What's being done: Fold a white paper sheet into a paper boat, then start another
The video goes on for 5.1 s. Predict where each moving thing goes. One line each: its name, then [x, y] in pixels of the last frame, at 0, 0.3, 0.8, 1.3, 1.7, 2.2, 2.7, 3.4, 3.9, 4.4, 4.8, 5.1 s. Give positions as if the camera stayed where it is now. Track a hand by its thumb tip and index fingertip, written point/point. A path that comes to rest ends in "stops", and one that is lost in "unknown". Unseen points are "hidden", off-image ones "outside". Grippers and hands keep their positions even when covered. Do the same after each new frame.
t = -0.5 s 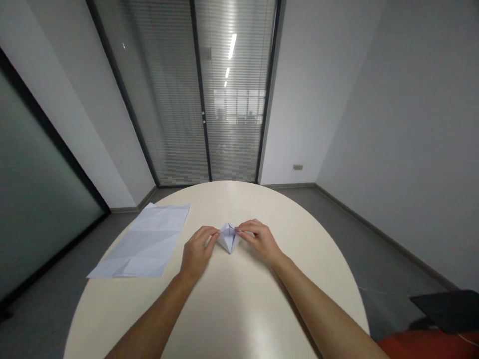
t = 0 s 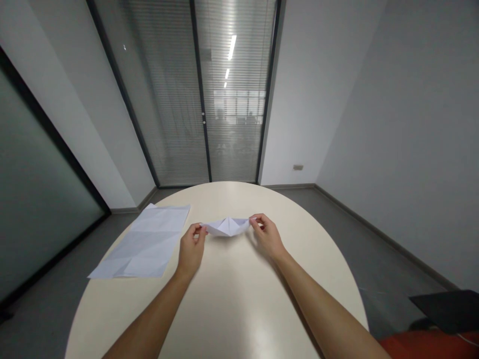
white paper boat: [228, 227] [227, 229] [231, 240] [234, 244] [231, 245] [232, 244] [235, 243] [233, 240] [231, 239] [232, 242] [232, 237] [231, 233]
left hand: [205, 227]/[206, 227] [204, 228]/[204, 231] [220, 244]/[227, 230] [230, 260]/[235, 240] [228, 252]/[232, 240] [226, 251]/[231, 242] [225, 250]/[230, 244] [224, 250]/[229, 239] [223, 243]/[227, 233] [226, 243]/[227, 245] [220, 240]/[225, 236] [215, 238]/[219, 223]
right hand: [251, 219]/[249, 220] [252, 220]/[251, 220] [252, 231]/[247, 230] [241, 240]/[234, 237] [238, 243]/[232, 241] [239, 249]/[233, 240] [249, 247]/[246, 247] [245, 243]/[238, 230] [241, 242]/[236, 233] [239, 243]/[237, 242] [244, 239]/[239, 235] [246, 237]/[241, 228]

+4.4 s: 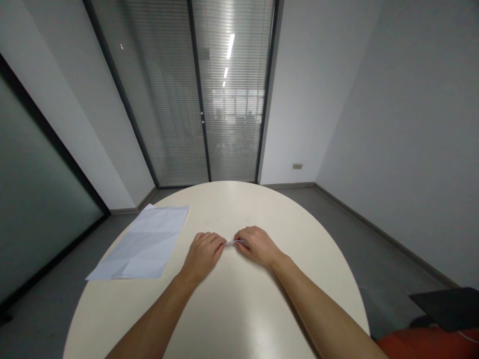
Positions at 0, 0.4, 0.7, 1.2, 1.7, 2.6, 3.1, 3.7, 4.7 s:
white paper boat: [231, 242] [230, 237] [230, 233] [257, 210] [279, 204] stops
creased white paper sheet: [142, 243] [142, 243] [142, 243] [142, 243] [142, 243] [142, 243] [139, 244] [139, 244] [215, 215]
left hand: [224, 244]/[225, 246] [218, 240]/[223, 236] [214, 239]/[217, 223] [214, 242]/[213, 226] [218, 246]/[216, 235] [193, 236]/[191, 226] [175, 233]/[171, 234] [172, 230]/[169, 235] [189, 222]/[191, 224]
right hand: [238, 243]/[235, 243] [243, 239]/[237, 235] [245, 237]/[239, 228] [270, 218]/[267, 212] [289, 218]/[283, 211] [259, 225]/[256, 217] [251, 231]/[248, 226] [252, 231]/[248, 226] [249, 225]/[254, 208]

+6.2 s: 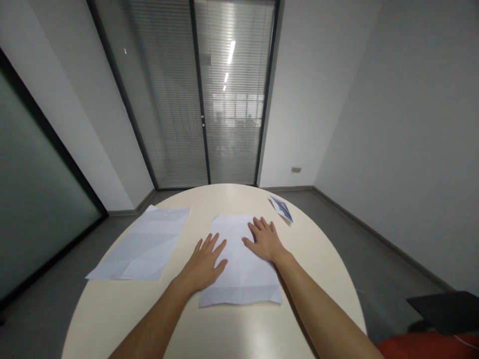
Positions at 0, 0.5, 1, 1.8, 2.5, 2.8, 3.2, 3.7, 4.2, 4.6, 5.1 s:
creased white paper sheet: [237, 255] [240, 261] [233, 251] [233, 250] [241, 260] [235, 255] [236, 255] [237, 256] [232, 253] [230, 249] [230, 248]
left hand: [225, 261]/[226, 242] [230, 268]/[233, 246] [225, 255]/[223, 238] [225, 260]/[226, 240] [244, 287]/[242, 251] [225, 261]/[231, 245] [231, 271]/[234, 247] [239, 270]/[234, 246] [229, 258]/[227, 239] [227, 254]/[222, 237] [225, 254]/[220, 235]
right hand: [243, 239]/[248, 224] [246, 234]/[251, 221] [238, 244]/[241, 227] [233, 255]/[232, 233] [236, 242]/[238, 227] [242, 239]/[248, 227] [239, 245]/[235, 232] [246, 232]/[250, 221] [238, 240]/[242, 226] [238, 238]/[243, 225] [245, 235]/[253, 223]

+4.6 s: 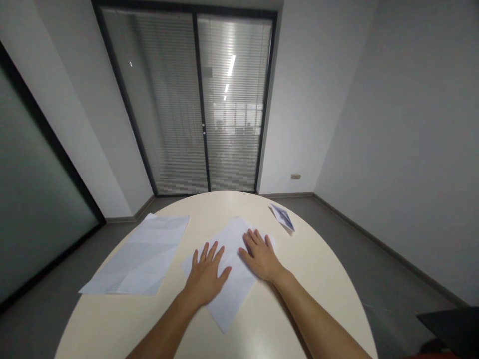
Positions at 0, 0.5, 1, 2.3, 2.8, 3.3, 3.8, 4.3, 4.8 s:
creased white paper sheet: [232, 262] [232, 261] [230, 259] [229, 256] [232, 245] [235, 256] [233, 254] [244, 272] [241, 266]
left hand: [228, 267]/[223, 248] [227, 267]/[221, 246] [225, 262]/[216, 243] [211, 244]/[211, 241] [207, 239]/[203, 241] [219, 257]/[220, 244] [225, 270]/[229, 255] [231, 283]/[239, 264] [232, 282]/[236, 264]
right hand: [240, 250]/[244, 235] [247, 246]/[255, 233] [236, 263]/[242, 239] [250, 235]/[247, 237] [259, 227]/[256, 226] [258, 235]/[257, 227] [239, 260]/[237, 244] [236, 257]/[231, 245] [250, 244]/[251, 232]

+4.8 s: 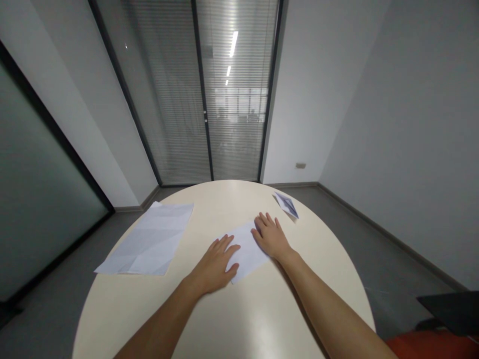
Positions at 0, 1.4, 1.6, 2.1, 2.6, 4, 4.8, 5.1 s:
creased white paper sheet: [244, 250] [238, 243] [240, 243] [239, 236] [234, 233] [228, 235] [227, 232] [227, 230]
left hand: [235, 265]/[239, 249] [228, 250]/[230, 241] [230, 251]/[232, 246] [233, 257]/[235, 244] [237, 266]/[235, 242] [228, 252]/[231, 246] [227, 248]/[230, 246] [224, 244]/[226, 246]
right hand: [253, 230]/[254, 219] [250, 235]/[251, 222] [253, 232]/[249, 226] [243, 242]/[238, 233] [244, 242]/[236, 240] [241, 260]/[235, 242] [240, 254]/[237, 239] [248, 240]/[240, 238]

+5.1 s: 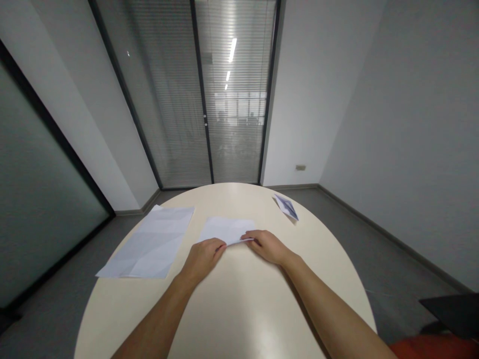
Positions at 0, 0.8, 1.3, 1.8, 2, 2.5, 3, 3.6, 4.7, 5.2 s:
creased white paper sheet: [228, 232] [235, 236] [234, 246] [246, 258] [247, 260] [233, 244] [234, 242] [233, 236] stops
left hand: [225, 247]/[227, 249] [211, 229]/[209, 231] [212, 238]/[213, 235] [227, 253]/[235, 244] [227, 258]/[234, 244] [228, 251]/[225, 238] [227, 251]/[221, 237] [224, 248]/[214, 235] [218, 245]/[208, 233] [234, 254]/[219, 234]
right hand: [248, 242]/[240, 240] [263, 216]/[262, 216] [252, 227]/[252, 225] [249, 263]/[235, 252] [246, 253]/[238, 242] [236, 250]/[231, 235] [240, 248]/[241, 229] [237, 256]/[234, 238] [241, 262]/[236, 239] [240, 256]/[234, 240]

